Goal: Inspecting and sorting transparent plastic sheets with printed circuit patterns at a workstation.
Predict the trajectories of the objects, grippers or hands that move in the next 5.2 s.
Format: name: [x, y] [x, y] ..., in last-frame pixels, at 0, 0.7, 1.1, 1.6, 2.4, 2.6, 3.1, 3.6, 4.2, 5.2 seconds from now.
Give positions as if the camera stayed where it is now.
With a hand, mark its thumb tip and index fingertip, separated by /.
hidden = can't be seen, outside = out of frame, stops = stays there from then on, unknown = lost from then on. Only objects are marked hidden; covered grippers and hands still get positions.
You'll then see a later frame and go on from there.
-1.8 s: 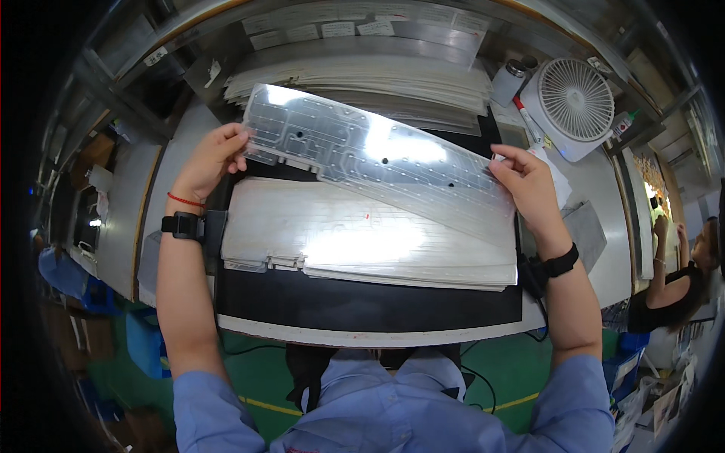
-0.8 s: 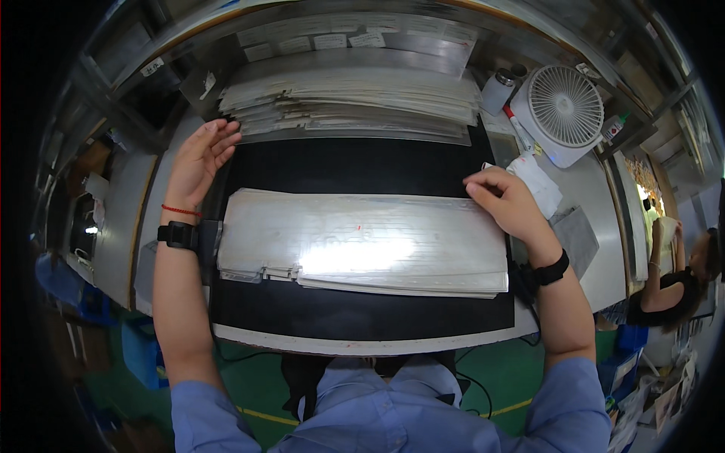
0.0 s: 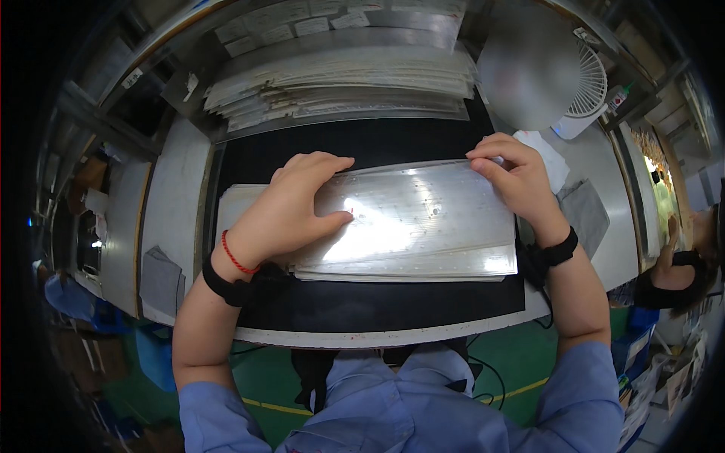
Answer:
left hand: [343, 213]/[349, 165] [346, 207]/[351, 179] [346, 208]/[350, 177] [346, 207]/[350, 179] [321, 282]/[333, 289] [349, 362]/[357, 357] [351, 257]/[351, 198] [325, 293]/[331, 276] [341, 323]/[366, 274] [342, 287]/[359, 225]

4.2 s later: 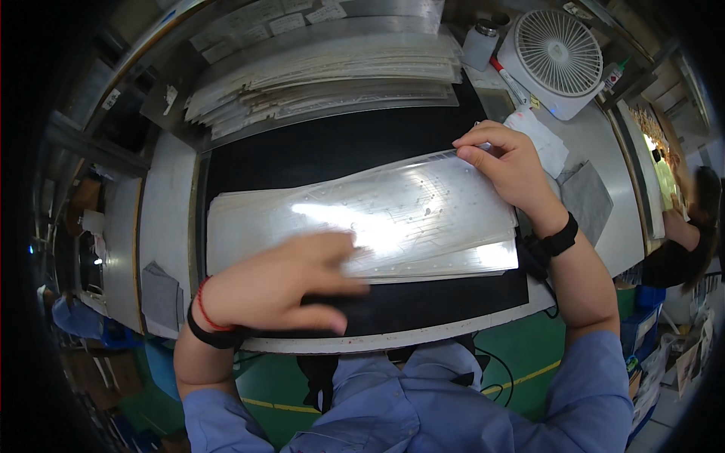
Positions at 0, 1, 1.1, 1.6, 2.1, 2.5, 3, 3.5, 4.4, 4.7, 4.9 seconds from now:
transparent circuit sheet: [369, 220] [368, 210] [370, 222] [367, 213] [364, 204] [364, 203] [367, 211] [367, 211] [364, 202] [364, 200] [356, 187]
left hand: [336, 330]/[359, 276] [334, 293]/[347, 227] [325, 367]/[371, 312] [299, 399]/[360, 360] [308, 373]/[365, 322] [325, 318]/[351, 239] [334, 361]/[378, 304] [308, 400]/[362, 359] [331, 288]/[338, 272] [263, 188]/[265, 156] [224, 159]/[235, 154]

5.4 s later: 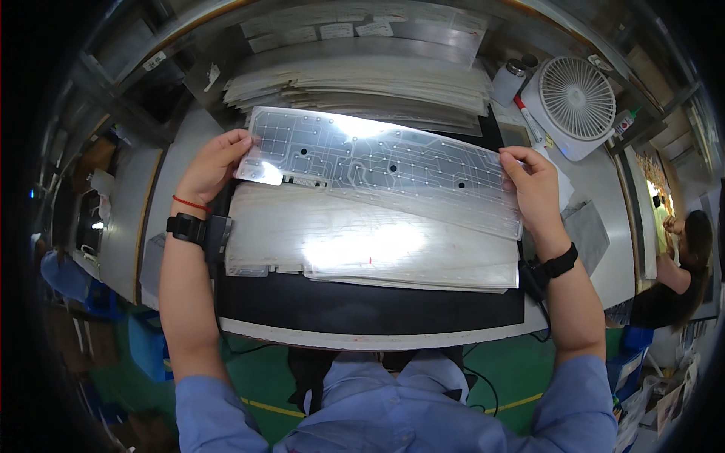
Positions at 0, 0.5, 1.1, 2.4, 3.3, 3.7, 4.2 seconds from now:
transparent circuit sheet: [385, 166] [376, 139] [377, 134] [358, 135] [354, 138] [362, 133] [366, 137]
left hand: [249, 138]/[257, 144] [231, 123]/[242, 127] [231, 123]/[244, 119] [211, 124]/[220, 125] [210, 127]/[218, 128] [215, 126]/[222, 126] [216, 126]/[227, 125]
right hand: [502, 156]/[498, 153] [514, 145]/[504, 152] [514, 149]/[510, 136] [503, 157]/[496, 150] [497, 161]/[486, 150] [512, 153]/[505, 139] [500, 158]/[489, 146]

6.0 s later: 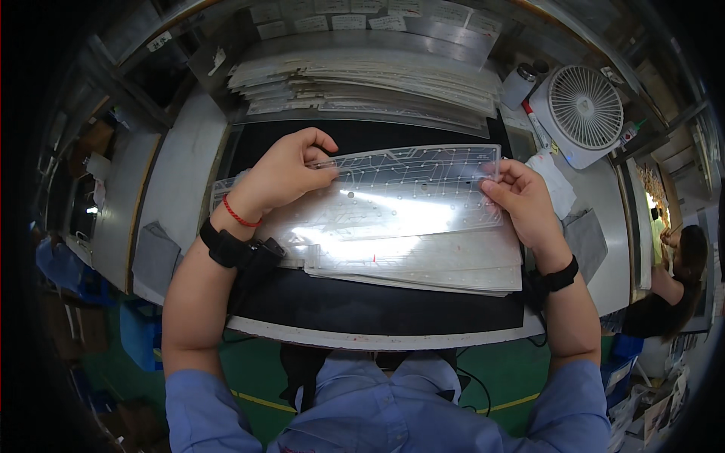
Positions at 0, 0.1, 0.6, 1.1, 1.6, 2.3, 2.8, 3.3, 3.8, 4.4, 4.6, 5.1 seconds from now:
transparent circuit sheet: [357, 195] [357, 195] [356, 195] [358, 202] [355, 201] [353, 200] [352, 198] [355, 192] [355, 193] [370, 148] [384, 130] [382, 143]
left hand: [334, 173]/[333, 155] [334, 172]/[330, 154] [326, 155]/[327, 145] [339, 215]/[351, 202] [328, 218]/[337, 208] [329, 217]/[342, 208] [332, 240]/[331, 233] [347, 252]/[355, 234] [335, 250]/[335, 230] [265, 132]/[272, 140] [235, 100]/[248, 106] [244, 115]/[258, 130]

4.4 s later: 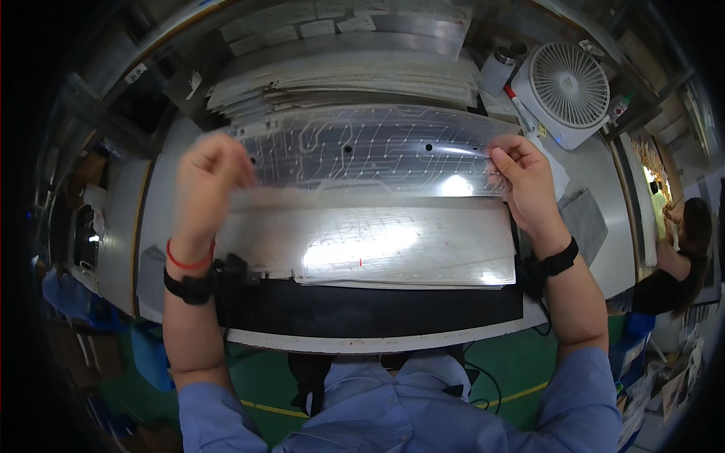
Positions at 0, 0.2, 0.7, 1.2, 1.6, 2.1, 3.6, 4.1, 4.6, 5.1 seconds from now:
transparent circuit sheet: [353, 151] [364, 132] [365, 145] [370, 233] [370, 233] [372, 229] hidden hidden hidden hidden
transparent circuit sheet: hidden hidden hidden hidden hidden hidden [378, 234] [378, 234] [374, 229] [366, 214]
left hand: [241, 150]/[249, 156] [214, 120]/[228, 124] [226, 133]/[242, 146] [208, 123]/[233, 144] [226, 154]/[238, 155] [244, 195]/[244, 181] [193, 125]/[211, 114] [240, 177]/[251, 171] [244, 199]/[257, 172] [244, 187]/[250, 175]
right hand: [494, 152]/[490, 144] [506, 146]/[501, 139] [507, 145]/[503, 137] [525, 158]/[513, 133] [508, 193]/[500, 176] [542, 132]/[549, 125] [478, 183]/[484, 190] [490, 176]/[491, 191] [478, 202]/[475, 186] [487, 165]/[482, 163]

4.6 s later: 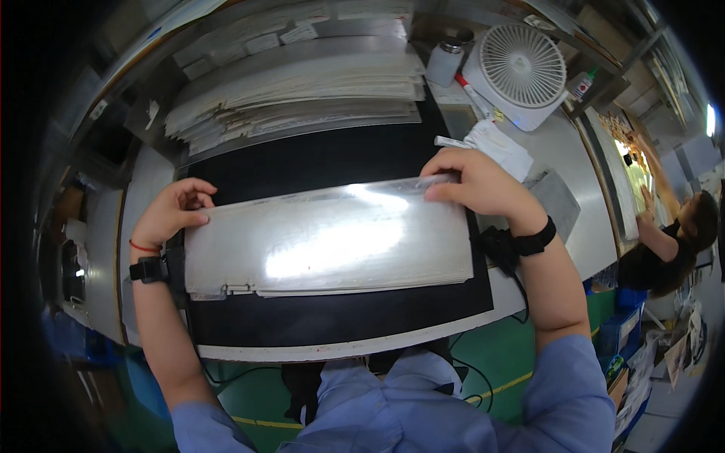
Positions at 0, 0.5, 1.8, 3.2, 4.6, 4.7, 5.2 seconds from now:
transparent circuit sheet: [328, 236] [318, 222] [343, 236] hidden [337, 217] stops
left hand: [206, 221]/[215, 193] [204, 210]/[208, 196] [239, 244]/[231, 237] unknown
right hand: [430, 196]/[426, 181] [436, 158]/[431, 156] [395, 275]/[385, 260] [417, 332]/[415, 307] [433, 161]/[432, 152] stops

